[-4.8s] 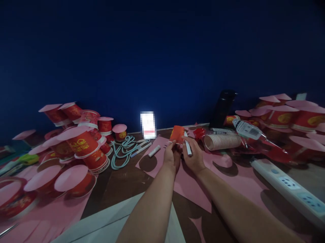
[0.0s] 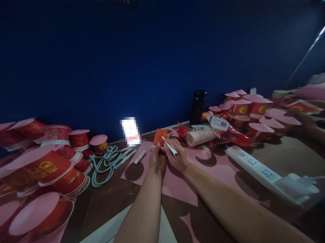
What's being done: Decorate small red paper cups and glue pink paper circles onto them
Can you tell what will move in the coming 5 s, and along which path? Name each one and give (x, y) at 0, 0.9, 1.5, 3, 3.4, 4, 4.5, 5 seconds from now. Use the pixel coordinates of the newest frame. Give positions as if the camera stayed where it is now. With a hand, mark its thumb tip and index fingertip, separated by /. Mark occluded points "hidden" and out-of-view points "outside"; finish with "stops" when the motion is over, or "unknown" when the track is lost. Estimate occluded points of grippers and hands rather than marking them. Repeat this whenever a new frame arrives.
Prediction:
left hand: (160, 143)/(160, 144) (160, 143)/(159, 145) (161, 143)/(160, 145) (164, 143)/(164, 143) (164, 143)/(165, 144) (155, 143)/(156, 144) (152, 143)/(154, 145) (151, 143)/(153, 144)

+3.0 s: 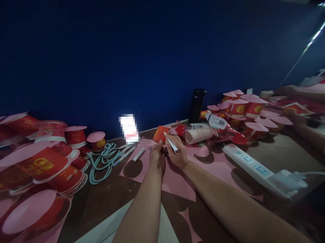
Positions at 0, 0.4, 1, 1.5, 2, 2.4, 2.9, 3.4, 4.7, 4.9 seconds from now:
small red paper cup: (161, 135) (162, 135) (157, 135) (156, 134) (157, 134) (160, 136) (172, 134) (166, 133) (159, 132) (162, 134)
white marker pen: (172, 143) (171, 143) (171, 143) (171, 147) (172, 144) (175, 139) (181, 137) (177, 138) (174, 139) (174, 139)
left hand: (163, 141)/(163, 140) (163, 141)/(164, 142) (154, 140)/(155, 141) (151, 140)/(153, 142) (150, 141)/(152, 141) (154, 141)/(154, 142) (171, 141)/(170, 141) (161, 142)/(161, 141) (156, 142)/(156, 142) (156, 142)/(156, 142)
right hand: (168, 143)/(165, 135) (168, 142)/(165, 134) (167, 143)/(164, 135) (166, 146)/(162, 139) (168, 142)/(165, 135) (169, 137)/(170, 130) (174, 134)/(177, 129) (168, 138)/(174, 128) (170, 138)/(169, 130) (169, 138)/(170, 129)

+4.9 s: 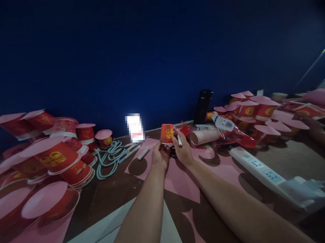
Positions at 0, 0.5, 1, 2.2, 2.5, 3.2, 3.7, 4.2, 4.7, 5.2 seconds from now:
small red paper cup: (168, 134) (167, 133) (160, 132) (160, 132) (161, 133) stops
white marker pen: (179, 140) (179, 139) (177, 147) (175, 147) (175, 146) (176, 145) (176, 145) (175, 146) stops
left hand: (161, 142)/(161, 142) (168, 141)/(167, 139) (159, 140)/(160, 140) (159, 140)/(160, 141) (160, 141)/(160, 141) (159, 141)/(159, 141) (159, 141)/(160, 141) (159, 141)/(159, 141) (160, 141)/(160, 142) (161, 141)/(161, 139)
right hand: (174, 138)/(175, 129) (174, 138)/(175, 129) (172, 144)/(168, 138) (169, 145)/(167, 142) (169, 145)/(167, 142) (171, 144)/(168, 140) (170, 144)/(167, 140) (169, 145)/(167, 141) (168, 146)/(165, 143) (167, 146)/(164, 143)

